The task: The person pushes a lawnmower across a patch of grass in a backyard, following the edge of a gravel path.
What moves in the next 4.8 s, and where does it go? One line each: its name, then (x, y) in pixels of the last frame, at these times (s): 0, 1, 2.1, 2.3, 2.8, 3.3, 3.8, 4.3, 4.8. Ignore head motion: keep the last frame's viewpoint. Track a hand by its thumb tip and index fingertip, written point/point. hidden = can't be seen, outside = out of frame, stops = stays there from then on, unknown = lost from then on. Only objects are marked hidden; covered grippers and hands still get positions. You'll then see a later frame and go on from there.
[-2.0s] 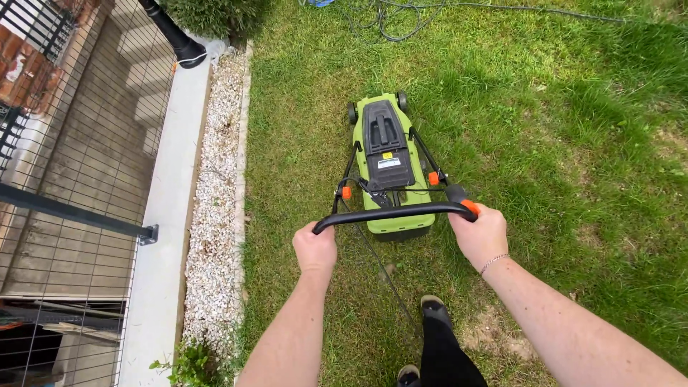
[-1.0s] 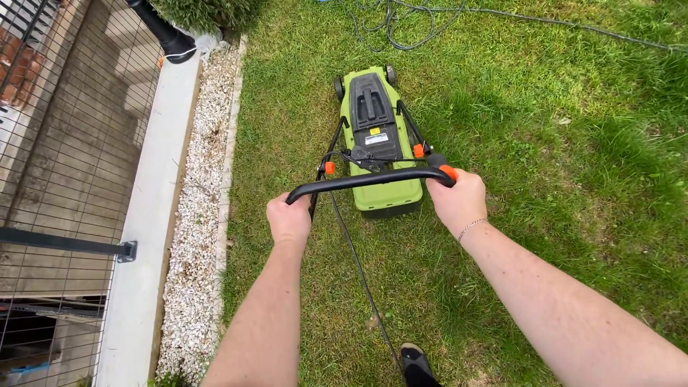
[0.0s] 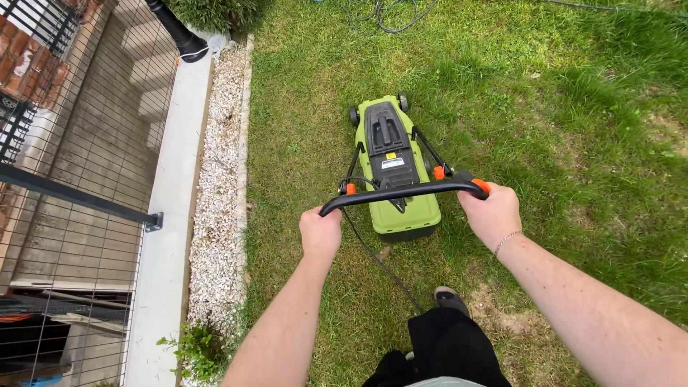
green electric lawnmower: (392, 163) outside (395, 225) (381, 202) (372, 136) (364, 79) (352, 46) (355, 50) (385, 113)
left hand: (337, 220)/(343, 227) outside (363, 303)/(367, 316) (345, 273)/(350, 285) (319, 196)/(324, 206) (317, 140)/(322, 146) (322, 102)/(324, 110) (324, 111)/(327, 118) (343, 179)/(345, 187)
right hand: (458, 197)/(463, 207) outside (496, 266)/(500, 276) (474, 243)/(480, 254) (431, 181)/(435, 191) (415, 122)/(420, 129) (408, 80)/(411, 87) (411, 84)/(415, 91) (451, 156)/(454, 162)

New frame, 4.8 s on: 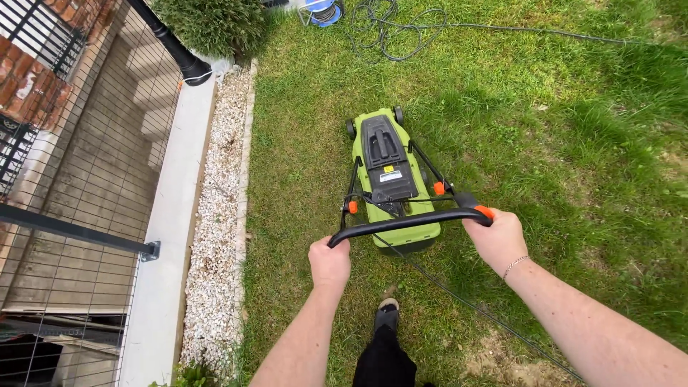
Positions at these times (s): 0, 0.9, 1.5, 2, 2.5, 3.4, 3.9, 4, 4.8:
green electric lawnmower: (390, 176) outside outside outside outside (428, 222) (393, 131) (387, 120) (379, 59)
left hand: (344, 247)/(347, 257) outside outside outside outside (376, 307)/(380, 321) (358, 200)/(360, 211) (352, 184)/(354, 193) (344, 116)/(349, 122)
right hand: (461, 225)/(465, 231) outside outside outside outside (509, 286)/(514, 292) (470, 179)/(474, 184) (461, 161)/(465, 168) (440, 90)/(443, 98)

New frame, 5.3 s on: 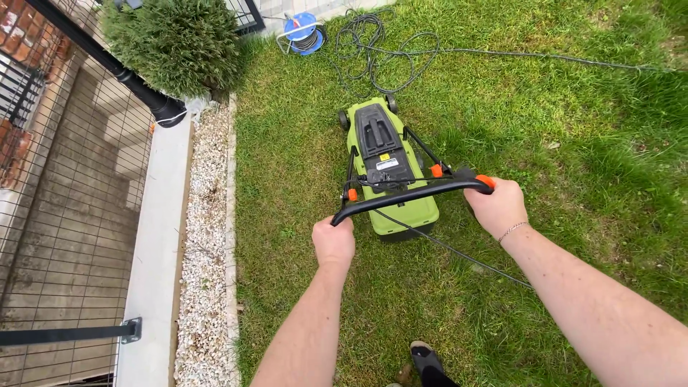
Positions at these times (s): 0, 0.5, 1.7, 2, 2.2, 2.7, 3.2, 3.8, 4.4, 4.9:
green electric lawnmower: (387, 164) (383, 249) outside outside outside (375, 287) (379, 234) (378, 298) outside outside
left hand: (349, 228)/(353, 237) (355, 340)/(355, 347) outside outside outside (289, 342)/(287, 360) (311, 287)/(310, 301) (297, 357)/(294, 373) outside outside
right hand: (466, 193)/(471, 201) (500, 306)/(503, 322) outside outside outside outside (429, 319)/(432, 330) outside outside outside

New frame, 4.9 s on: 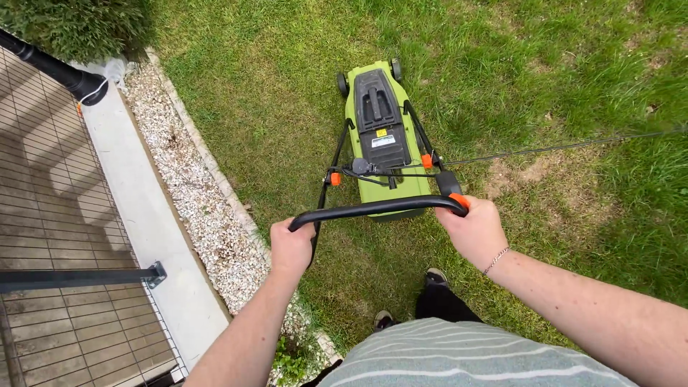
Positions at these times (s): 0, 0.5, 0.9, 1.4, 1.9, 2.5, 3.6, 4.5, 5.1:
green electric lawnmower: (383, 141) (368, 164) (359, 117) (361, 39) outside outside outside (355, 98) (345, 41)
left hand: (315, 231)/(315, 240) (298, 251)/(301, 260) (290, 187)/(294, 193) (293, 110)/(296, 115) (285, 56)/(287, 59) (284, 2)/(286, 5) (289, 51)/(290, 52) (300, 210)/(293, 212) (292, 109)/(290, 113)
right hand: (438, 215)/(444, 225) (428, 245)/(431, 257) (411, 183)/(414, 194) (403, 106)/(404, 114) (384, 48)/(386, 55) outside (395, 49)/(397, 55) (426, 203)/(431, 212) (407, 109)/(408, 117)

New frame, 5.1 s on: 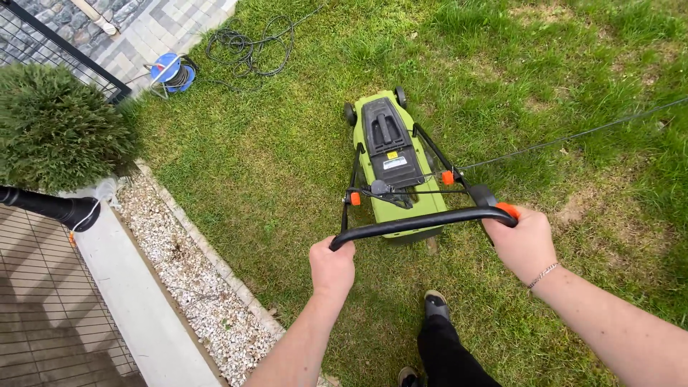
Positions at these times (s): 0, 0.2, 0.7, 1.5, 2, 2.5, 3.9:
green electric lawnmower: (394, 163) (390, 125) (375, 58) outside outside (353, 43) (355, 231)
left hand: (350, 250)/(352, 259) (339, 216)/(341, 223) (322, 133)/(325, 136) (290, 54)/(293, 56) (299, 46)/(300, 46) (310, 115)/(309, 117) (284, 329)/(270, 341)
right hand: (482, 221)/(487, 231) (460, 190)/(463, 197) (428, 109)/(432, 117) (380, 31)/(383, 37) (389, 23)/(390, 28) (413, 97)/(415, 104) (429, 351)/(438, 372)

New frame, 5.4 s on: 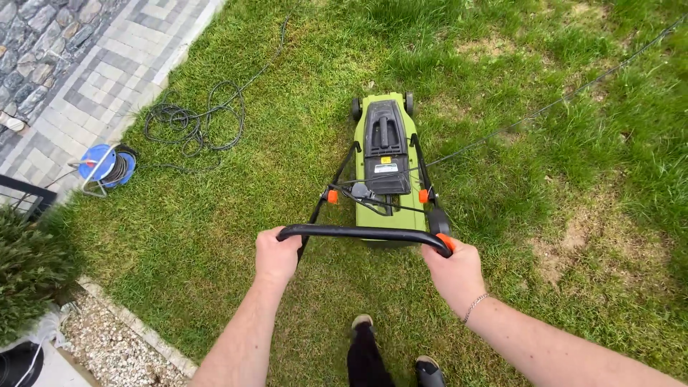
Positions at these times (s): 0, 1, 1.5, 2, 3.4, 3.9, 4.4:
green electric lawnmower: (386, 169) (357, 32) (359, 14) (343, 58) (387, 210) (381, 176) (396, 151)
left hand: (300, 245)/(303, 251) (299, 93)/(298, 98) (305, 75)/(303, 79) (299, 125)/(298, 130) (352, 346)/(349, 369) (337, 302)/(324, 314) (365, 312)/(344, 301)
right hand: (421, 252)/(424, 265) (395, 100)/(396, 108) (401, 84)/(400, 90) (409, 136)/(408, 142) (502, 351)/(504, 365) (477, 296)/(485, 310) (448, 270)/(454, 280)

